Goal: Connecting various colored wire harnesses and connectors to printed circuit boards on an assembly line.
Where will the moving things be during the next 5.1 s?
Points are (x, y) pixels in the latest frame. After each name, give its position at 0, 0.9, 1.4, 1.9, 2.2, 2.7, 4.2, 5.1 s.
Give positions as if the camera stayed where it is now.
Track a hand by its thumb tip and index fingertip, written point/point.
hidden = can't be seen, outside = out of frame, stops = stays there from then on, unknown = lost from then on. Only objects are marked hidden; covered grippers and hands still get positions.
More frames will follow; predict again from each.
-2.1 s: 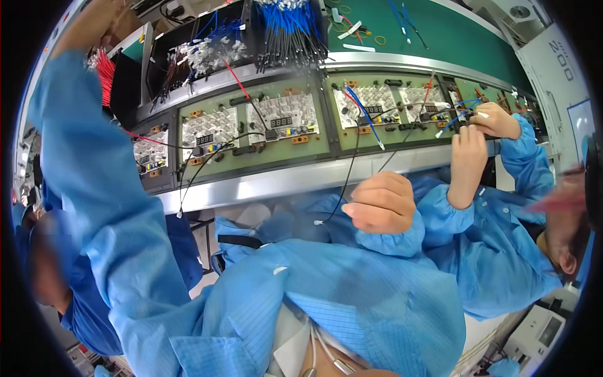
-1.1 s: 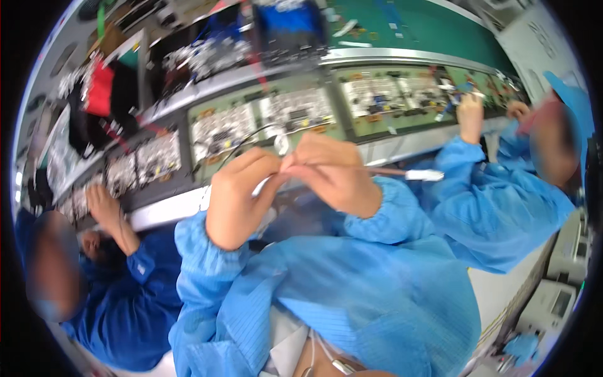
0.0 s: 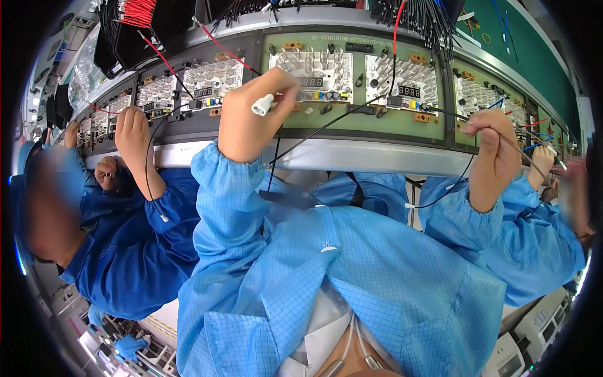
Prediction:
brown wire with white connector: (278, 95) (275, 87) (265, 92) (269, 99) (281, 87) (347, 98) stops
brown wire with white connector: (499, 135) (489, 104) (455, 93) (442, 93) (434, 99) (443, 133) (442, 147) (442, 147)
left hand: (291, 92)/(292, 85) (289, 82)/(287, 78) (287, 85)/(283, 80) (294, 88)/(294, 80) (264, 89)/(277, 73) outside unknown
right hand: (485, 125)/(472, 122) (444, 90)/(439, 90) (425, 89)/(422, 88) (423, 92)/(423, 93) (419, 98)/(420, 98) (440, 118)/(443, 92) (478, 202)/(483, 200) (452, 200)/(462, 201)

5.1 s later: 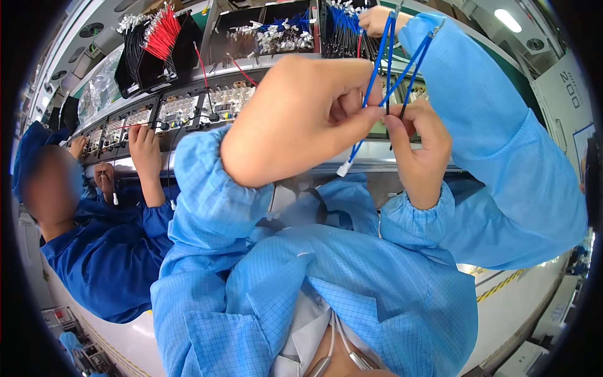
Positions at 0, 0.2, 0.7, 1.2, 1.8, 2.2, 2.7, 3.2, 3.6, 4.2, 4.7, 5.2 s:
forked blue wire with ring terminal: (379, 66) (415, 92) (186, 79) (229, 59) (311, 81) (333, 84) (331, 95) (335, 101) (334, 112) (337, 115) (306, 122) (287, 121)
forked blue wire with ring terminal: (410, 74) (437, 105) (420, 186) (360, 292) (482, 237) (504, 252) (514, 240) (512, 247) (515, 258) (515, 265) (452, 159) (436, 158)
left hand: (367, 118)/(361, 110) (337, 112)/(347, 102) (208, 74)/(218, 69) (236, 74)/(233, 69) (300, 100)/(306, 87) (319, 109)/(319, 100) (316, 115)/(316, 109) (319, 123)/(320, 116) (320, 131)/(317, 126) (320, 143)/(313, 140) (297, 148)/(295, 144) (283, 150)/(288, 143)
right hand: (388, 119)/(394, 115) (400, 122)/(403, 118) (385, 137)/(384, 142) (380, 246)/(385, 224) (438, 212)/(442, 204) (483, 236)/(483, 232) (507, 233)/(507, 220) (506, 240)/(506, 223) (512, 249)/(511, 233) (509, 254)/(508, 238) (422, 173)/(419, 168) (408, 172)/(406, 168)

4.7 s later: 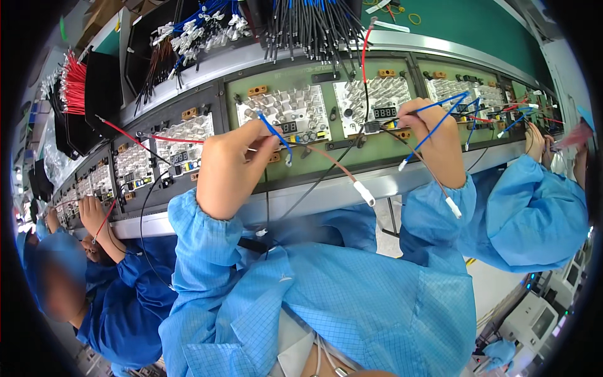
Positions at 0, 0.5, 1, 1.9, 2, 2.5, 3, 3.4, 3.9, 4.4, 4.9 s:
forked blue wire with ring terminal: (273, 132) (253, 133) (273, 120) (346, 102) (348, 94) (319, 94) (300, 100) (309, 92) (315, 86) stops
forked blue wire with ring terminal: (441, 108) (423, 108) (423, 103) (403, 102) (400, 95) (399, 50) stops
blue wire with white connector: hidden hidden hidden hidden hidden hidden hidden hidden outside (247, 7) (191, 31)
blue wire with white connector: hidden hidden hidden hidden hidden hidden hidden hidden outside (259, 1) outside
left hand: (276, 141)/(271, 137) (263, 146)/(265, 136) (274, 147)/(273, 128) (330, 132)/(314, 129) (335, 125)/(319, 125) (331, 118)/(319, 128) (312, 122)/(303, 129) (316, 118)/(307, 123) (312, 123)/(306, 105) (312, 61)/(300, 36) (254, 52)/(243, 38)
right hand: (411, 115)/(406, 112) (396, 117)/(393, 114) (398, 111)/(397, 111) (406, 105)/(398, 98) (408, 99)/(399, 94) (388, 4)/(381, 0) (323, 15)/(331, 5) outside outside (294, 30)/(308, 32) unknown

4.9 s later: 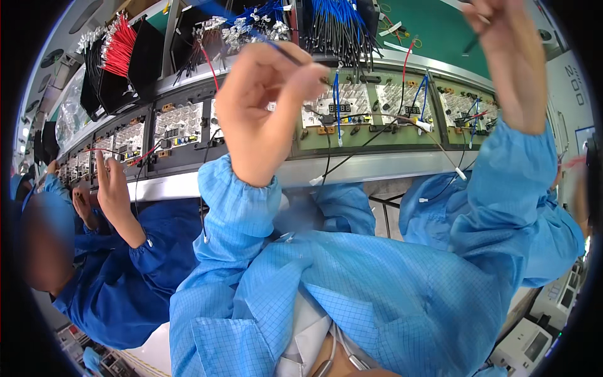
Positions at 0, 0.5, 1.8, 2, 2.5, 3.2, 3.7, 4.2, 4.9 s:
blue wire with white connector: (259, 36) (365, 61) (322, 51) (339, 54) (358, 79) (367, 99) (375, 101) (368, 100) (348, 102)
blue wire with white connector: (485, 24) (570, 192) (535, 174) (537, 171) (539, 169) (535, 165) (532, 163) (528, 160) (477, 118)
left hand: (310, 70)/(303, 55) (354, 73)/(361, 67) (323, 86)/(336, 84) (334, 91)/(344, 90) (357, 100)/(359, 98) (362, 107)/(363, 105) (359, 109)/(367, 105) (362, 111)/(362, 108) (347, 125)/(356, 103)
right hand: outside (582, 209)/(579, 193) (532, 176)/(522, 167) (532, 172)/(521, 167) (535, 169)/(525, 165) (531, 165)/(521, 159) (527, 162)/(518, 157) (524, 160)/(515, 157) (459, 120)/(454, 119)

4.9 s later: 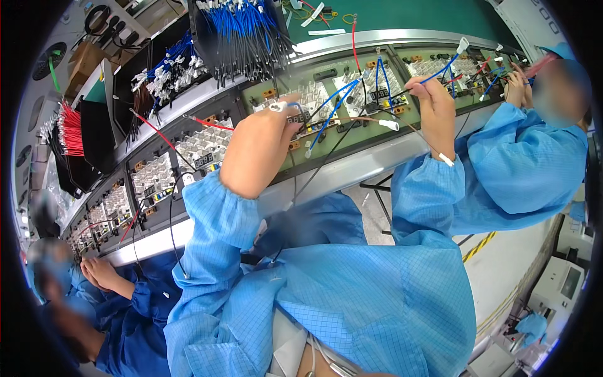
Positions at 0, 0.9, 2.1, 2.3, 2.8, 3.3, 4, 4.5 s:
blue wire with white connector: (290, 105) (259, 118) hidden hidden hidden hidden hidden hidden
left hand: (297, 127)/(299, 102) (302, 173)/(253, 105) (262, 232)/(267, 229) (246, 246)/(247, 244) (236, 248)/(237, 245) (213, 240)/(212, 237) (184, 201)/(183, 193) (173, 196)/(177, 193)

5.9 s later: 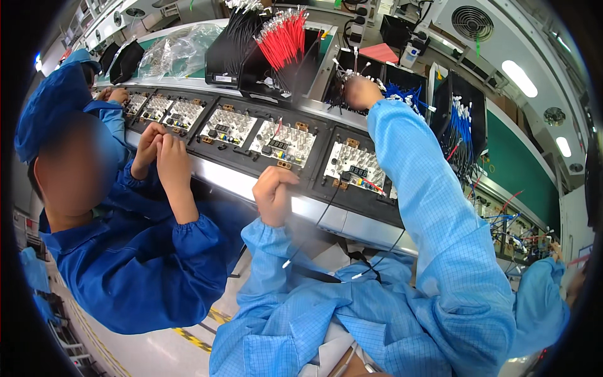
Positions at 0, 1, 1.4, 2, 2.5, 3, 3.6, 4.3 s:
brown wire with white connector: hidden hidden (267, 224) (313, 166) (307, 162) (312, 161) (312, 173) (321, 163)
brown wire with white connector: hidden hidden (314, 159) (548, 267) (507, 232) (502, 227) (474, 213) (453, 197)
left hand: (281, 182)/(292, 180) (268, 165)/(275, 145) (320, 207)/(325, 191) (335, 178)/(340, 170) (331, 173)/(338, 165) (331, 171)/(338, 164) (333, 172)/(335, 166) (334, 167)/(332, 162)
right hand: (349, 87)/(348, 91) (363, 33)/(350, 55) (347, 194)/(343, 203) (567, 278)/(554, 259) (509, 239)/(493, 229) (506, 233)/(491, 223) (449, 209)/(447, 207) (438, 197)/(435, 195)

